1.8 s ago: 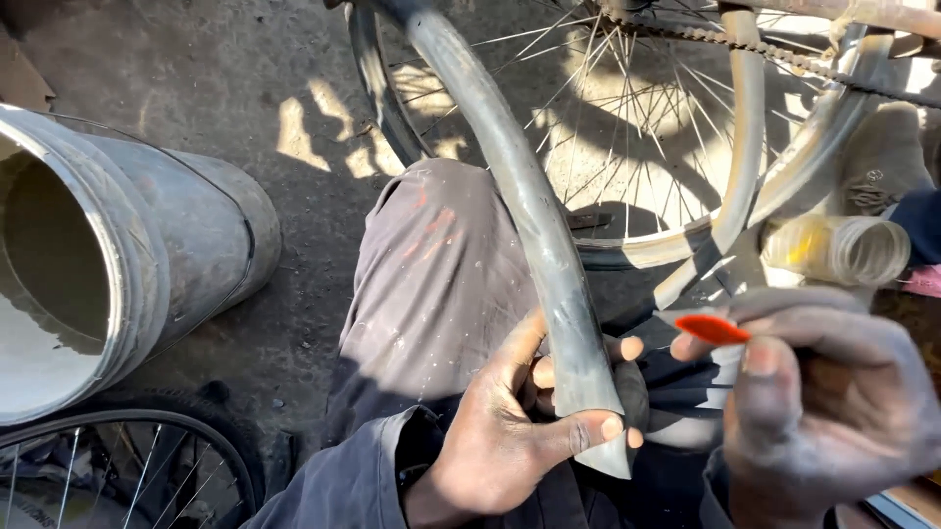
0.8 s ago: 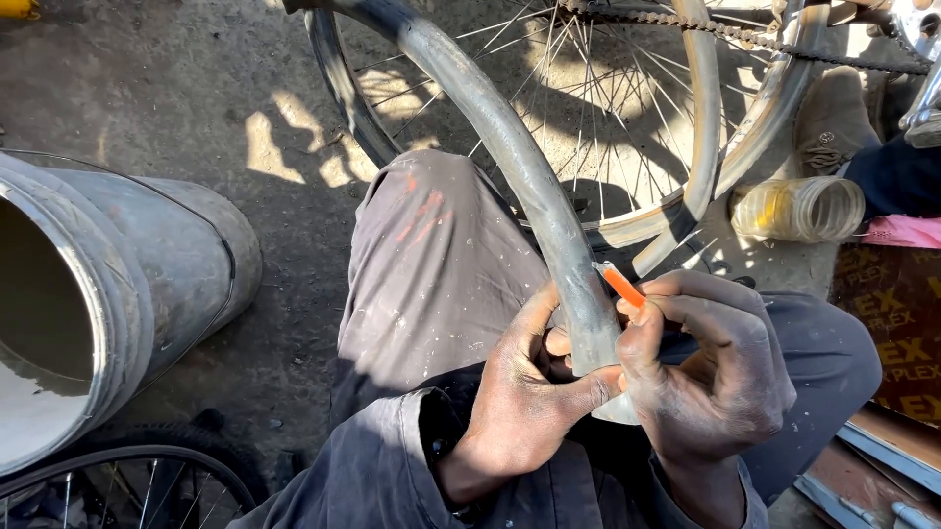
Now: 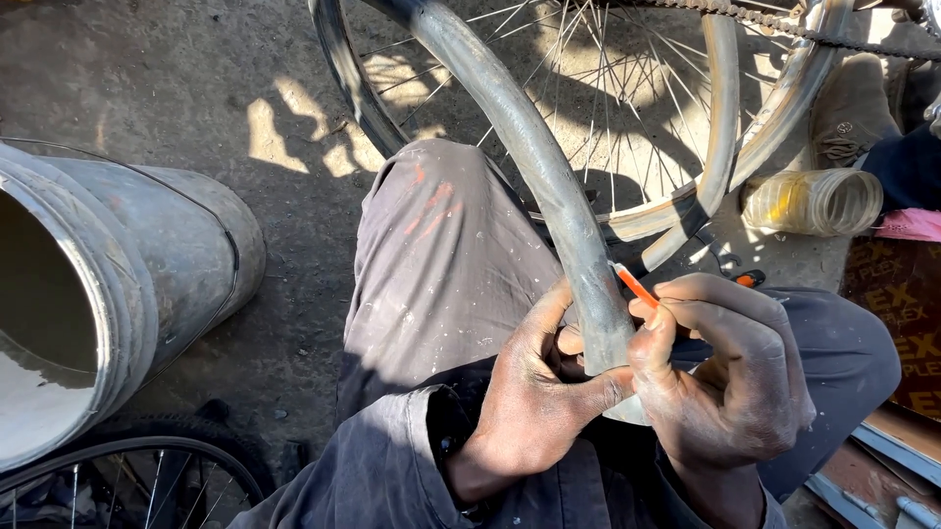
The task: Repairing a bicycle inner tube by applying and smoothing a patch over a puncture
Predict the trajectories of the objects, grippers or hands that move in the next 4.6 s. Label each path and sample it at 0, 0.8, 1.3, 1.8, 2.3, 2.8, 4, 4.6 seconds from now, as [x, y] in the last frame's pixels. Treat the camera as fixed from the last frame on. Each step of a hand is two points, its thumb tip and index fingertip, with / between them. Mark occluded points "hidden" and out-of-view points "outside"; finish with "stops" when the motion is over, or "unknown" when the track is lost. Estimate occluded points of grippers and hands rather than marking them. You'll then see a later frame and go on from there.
orange-edged rubber patch: [634, 285] [619, 293] [657, 285] [635, 286] [617, 294] [606, 295] [611, 297] [593, 305]
right hand: [665, 293]/[678, 309] [646, 307]/[650, 321] [690, 292]/[697, 305] [663, 291]/[676, 308] [647, 308]/[651, 318] [630, 309]/[625, 326] [597, 295]/[624, 328] [627, 275]/[606, 327]

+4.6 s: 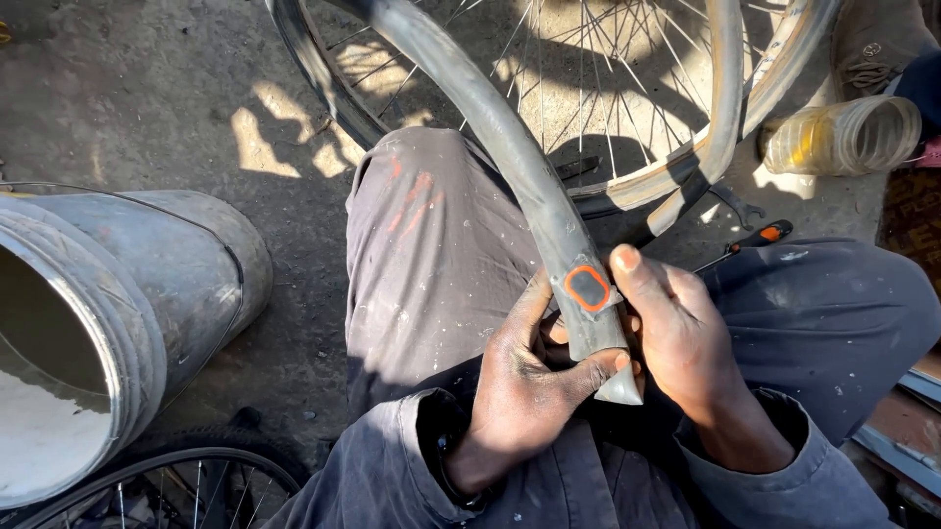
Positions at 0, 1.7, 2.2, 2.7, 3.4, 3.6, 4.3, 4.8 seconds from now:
gray bicycle inner tube: [535, 184] [506, 50] outside [425, 14] outside [466, 4] outside outside
orange-edged rubber patch: [587, 288] hidden hidden hidden [604, 121] [628, 126] [738, 150] hidden
left hand: [624, 359]/[592, 263] [601, 88]/[594, 112] [531, 71]/[526, 128] [564, 91]/[554, 104] [595, 57]/[580, 131] [592, 54]/[563, 143] [731, 47]/[674, 144] [679, 65]/[689, 134]

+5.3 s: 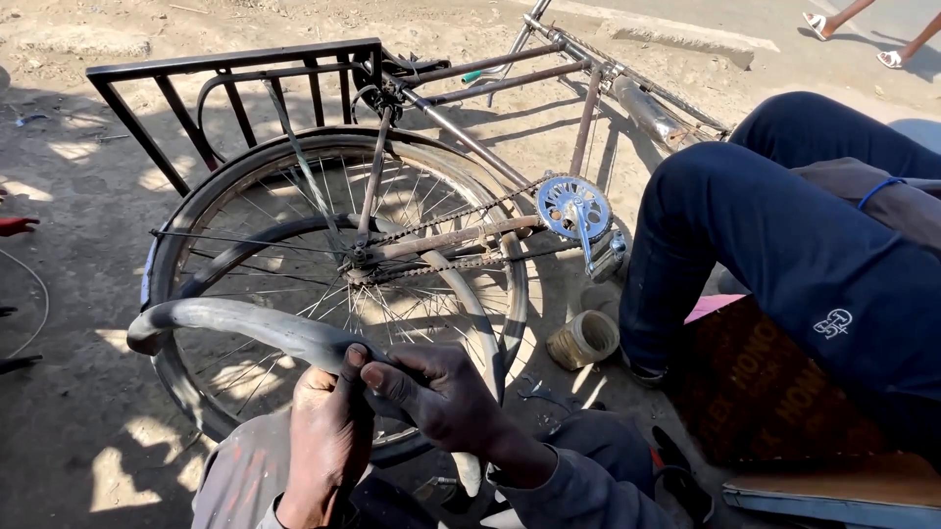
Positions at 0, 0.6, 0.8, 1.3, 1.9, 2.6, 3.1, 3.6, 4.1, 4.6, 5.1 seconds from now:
gray bicycle inner tube: [282, 331] [279, 337] [276, 340] [279, 361] [282, 352] [291, 349] [292, 356] [274, 350] [284, 356] [271, 368] [281, 357]
orange-edged rubber patch: hidden hidden [388, 393] [398, 395] [392, 387] [396, 379] [393, 368] [388, 375] [392, 384] [396, 392] [400, 400]
left hand: [354, 349]/[385, 380] [362, 355]/[375, 375] [372, 352]/[387, 374] [357, 358]/[369, 407] [366, 381]/[374, 401] [377, 367]/[386, 389] [391, 366]/[396, 376] [388, 359]/[395, 365] [369, 382]/[392, 395] [366, 370]/[372, 407] [387, 370]/[393, 418]
right hand: [369, 371]/[412, 396] [382, 382]/[423, 403] [383, 363]/[392, 407] [442, 341]/[451, 386] [412, 367]/[412, 386] [416, 391]/[411, 382] [405, 378]/[404, 380] [413, 368]/[406, 383] [395, 394]/[409, 419] [376, 371]/[372, 407] [406, 362]/[397, 408]

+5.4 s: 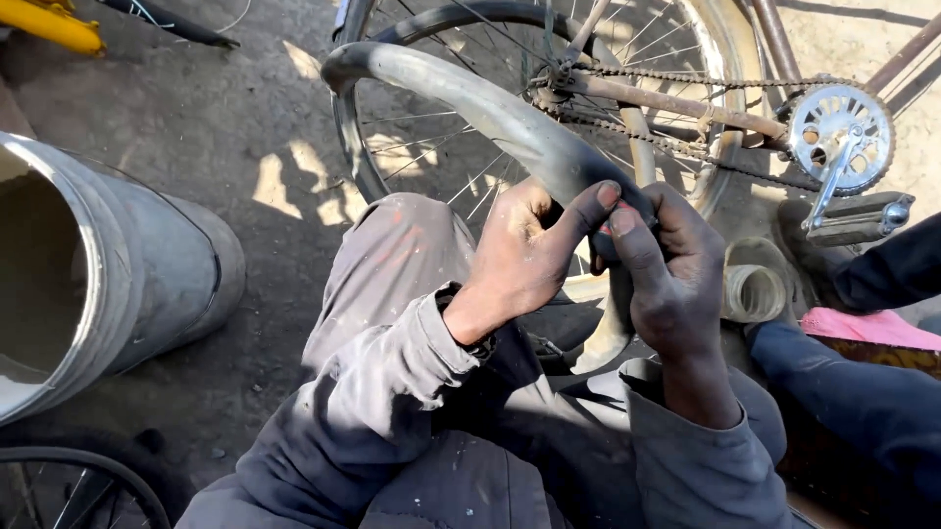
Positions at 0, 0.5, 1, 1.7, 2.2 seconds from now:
gray bicycle inner tube: [515, 125] [526, 126] [527, 122] [514, 161] [524, 149]
orange-edged rubber patch: [607, 226] [624, 238] [630, 252] [689, 318] [666, 292]
left hand: [604, 188]/[594, 237] [622, 201]/[600, 259] [617, 198]/[607, 242] [666, 300]/[588, 335] [653, 262]/[612, 300]
right hand: [619, 213]/[604, 230] [632, 242]/[615, 233] [618, 259]/[616, 239] [662, 272]/[668, 248] [677, 290]/[676, 272]

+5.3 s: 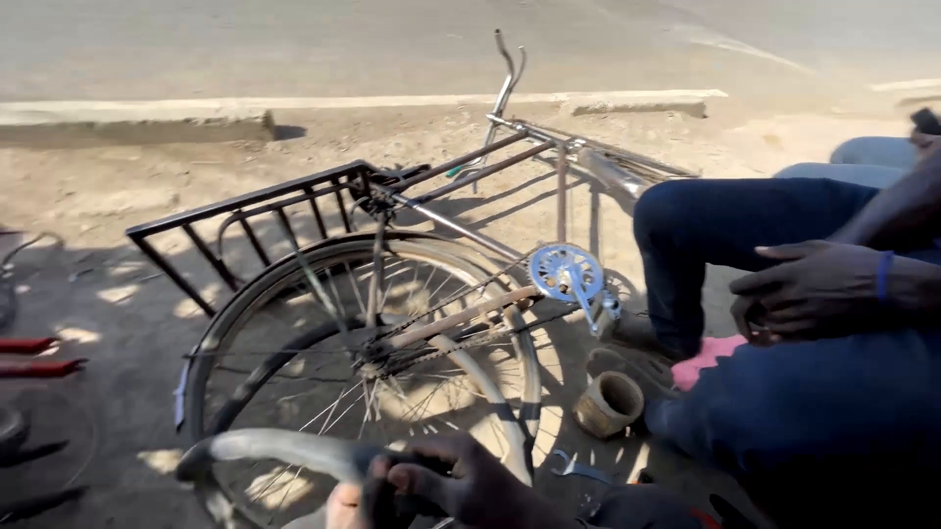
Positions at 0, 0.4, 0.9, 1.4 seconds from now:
gray bicycle inner tube: [309, 451] [296, 462] [296, 465] [286, 469]
left hand: [386, 457]/[395, 506] [380, 460]/[397, 481] [370, 471]/[379, 499] [372, 473]/[385, 504]
right hand: [400, 477]/[410, 490] [394, 480]/[404, 497] [391, 488]/[388, 500] [385, 507]/[375, 503]

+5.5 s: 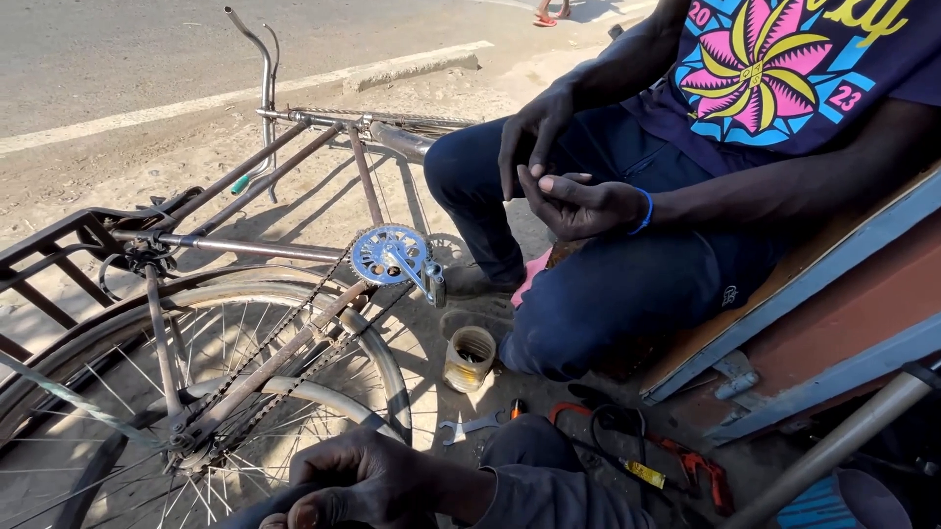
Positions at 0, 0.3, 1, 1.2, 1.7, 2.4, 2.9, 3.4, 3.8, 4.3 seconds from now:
gray bicycle inner tube: [265, 510] [249, 528] outside outside outside outside outside outside outside outside
orange-edged rubber patch: hidden outside outside outside [338, 526] [335, 521] [336, 508] [324, 512] outside outside
right hand: [298, 512]/[305, 518] [303, 521]/[315, 519] [346, 492]/[357, 508] [352, 491]/[332, 486] [358, 482]/[350, 491] [347, 501]/[323, 488] [342, 508]/[336, 511] [331, 517]/[320, 528] outside outside

